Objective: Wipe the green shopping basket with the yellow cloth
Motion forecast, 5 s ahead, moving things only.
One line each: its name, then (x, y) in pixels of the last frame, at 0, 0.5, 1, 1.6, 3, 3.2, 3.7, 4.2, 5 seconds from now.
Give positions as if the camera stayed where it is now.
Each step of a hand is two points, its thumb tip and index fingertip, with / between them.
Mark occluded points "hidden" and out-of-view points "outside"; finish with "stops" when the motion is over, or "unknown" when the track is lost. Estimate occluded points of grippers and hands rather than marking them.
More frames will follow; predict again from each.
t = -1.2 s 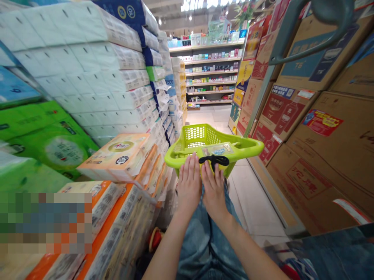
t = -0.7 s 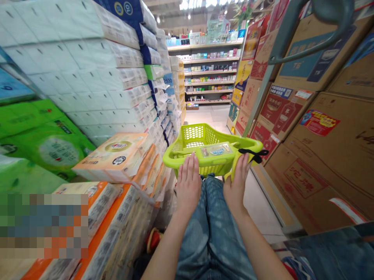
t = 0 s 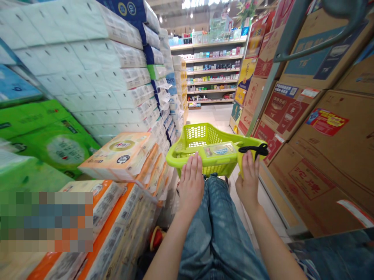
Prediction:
yellow cloth with black trim: (249, 156) (259, 145) (250, 152) (249, 153) (238, 164) (239, 162) (245, 159) (253, 157) (256, 157)
left hand: (199, 175)/(199, 157) (200, 175)/(200, 157) (185, 172)/(181, 156) (220, 172)/(220, 152) (217, 173)/(220, 154) stops
right hand: (243, 174)/(244, 154) (264, 154)/(251, 145) (252, 163)/(239, 152) (251, 169)/(240, 153) (230, 181)/(230, 160) (234, 179)/(230, 161) (234, 179)/(234, 155) (248, 178)/(248, 155) (252, 177)/(255, 152)

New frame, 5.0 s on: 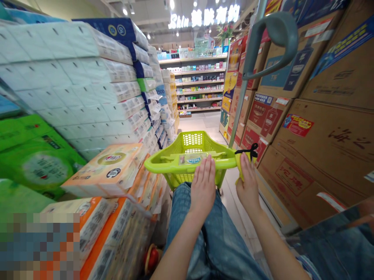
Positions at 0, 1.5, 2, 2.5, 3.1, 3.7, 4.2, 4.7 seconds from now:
yellow cloth with black trim: (244, 160) (236, 163) (229, 165) (241, 160) (240, 162) (230, 166) (241, 163) (244, 163)
right hand: (242, 179)/(242, 156) (233, 181)/(225, 162) (224, 182)/(218, 161) (240, 179)/(236, 155) (236, 181)/(231, 159) (225, 185)/(219, 164) (233, 182)/(231, 158) (241, 182)/(239, 158)

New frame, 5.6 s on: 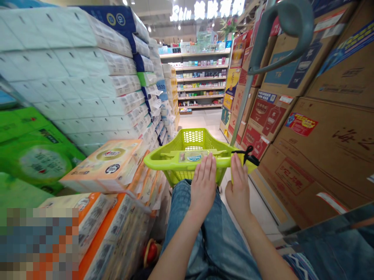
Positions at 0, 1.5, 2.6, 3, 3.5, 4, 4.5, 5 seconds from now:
yellow cloth with black trim: (244, 163) (233, 166) (246, 164) (239, 165) (235, 166) (252, 153) (249, 153) (232, 143)
left hand: (212, 177)/(214, 158) (212, 177)/(215, 158) (212, 177)/(214, 158) (212, 177)/(216, 158) (212, 177)/(216, 158) (212, 177)/(216, 157) (212, 178)/(216, 157) (213, 169)/(209, 151)
right hand: (233, 181)/(233, 156) (222, 182)/(218, 162) (243, 176)/(246, 150) (231, 181)/(225, 161) (228, 181)/(221, 161) (250, 168)/(241, 147) (242, 167)/(225, 154) (235, 154)/(220, 151)

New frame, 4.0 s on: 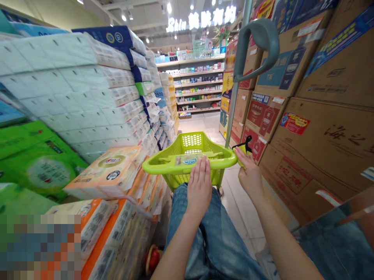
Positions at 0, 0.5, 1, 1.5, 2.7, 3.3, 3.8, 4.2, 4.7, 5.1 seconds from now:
green shopping basket cart: (191, 156) (192, 155) (187, 154) (187, 147) (201, 153) (203, 152) (204, 155) (201, 151) stops
yellow cloth with black trim: (244, 154) (241, 155) (225, 145) (211, 139) (170, 153) (176, 152) (175, 160) (196, 182) (200, 200) (198, 206)
left hand: (207, 179)/(209, 160) (207, 180)/(209, 160) (208, 172)/(203, 154) (191, 148)/(190, 142) unknown
right hand: (243, 169)/(233, 149) (235, 169)/(219, 156) (229, 156)/(215, 153) (209, 149)/(200, 145) (159, 160)/(153, 149) (164, 158)/(159, 148) (162, 170)/(154, 158) (198, 187)/(189, 166) (210, 190)/(204, 181) (204, 199)/(197, 190)

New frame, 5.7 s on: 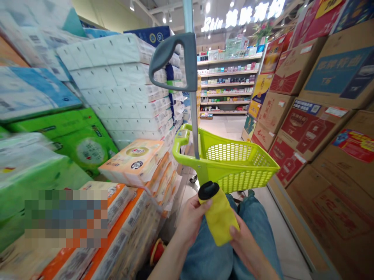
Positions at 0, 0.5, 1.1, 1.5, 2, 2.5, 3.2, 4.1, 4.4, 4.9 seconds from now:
yellow cloth with black trim: (218, 213) (232, 212) (239, 111) (188, 114) (191, 104) (190, 104) (191, 108) (193, 144) (194, 106) (194, 144)
left hand: (212, 200)/(214, 193) (218, 201)/(211, 188) (190, 162)/(204, 162) (190, 159)/(203, 158) stops
right hand: (227, 220)/(219, 205) (243, 209)/(229, 199) (239, 117)/(244, 104) (202, 127)/(198, 121) (207, 108)/(189, 106) (205, 108)/(184, 106) (204, 115)/(184, 109) (205, 149)/(190, 148) (206, 111)/(186, 106) (205, 150)/(190, 150)

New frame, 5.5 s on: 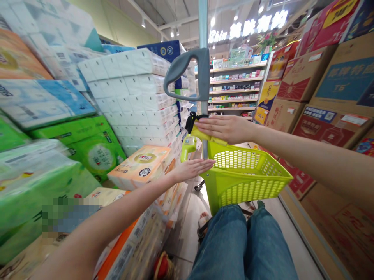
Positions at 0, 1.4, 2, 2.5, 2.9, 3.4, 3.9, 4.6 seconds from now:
yellow cloth with black trim: (203, 130) (203, 128) (204, 114) (205, 153) (204, 121) (204, 119) (203, 151) (204, 151)
right hand: (215, 137)/(198, 132) (215, 132)/(198, 130) (217, 122)/(199, 120) (216, 157)/(202, 159) (216, 128)/(200, 124) (215, 128)/(200, 125) (215, 155)/(201, 157) (215, 154)/(201, 156)

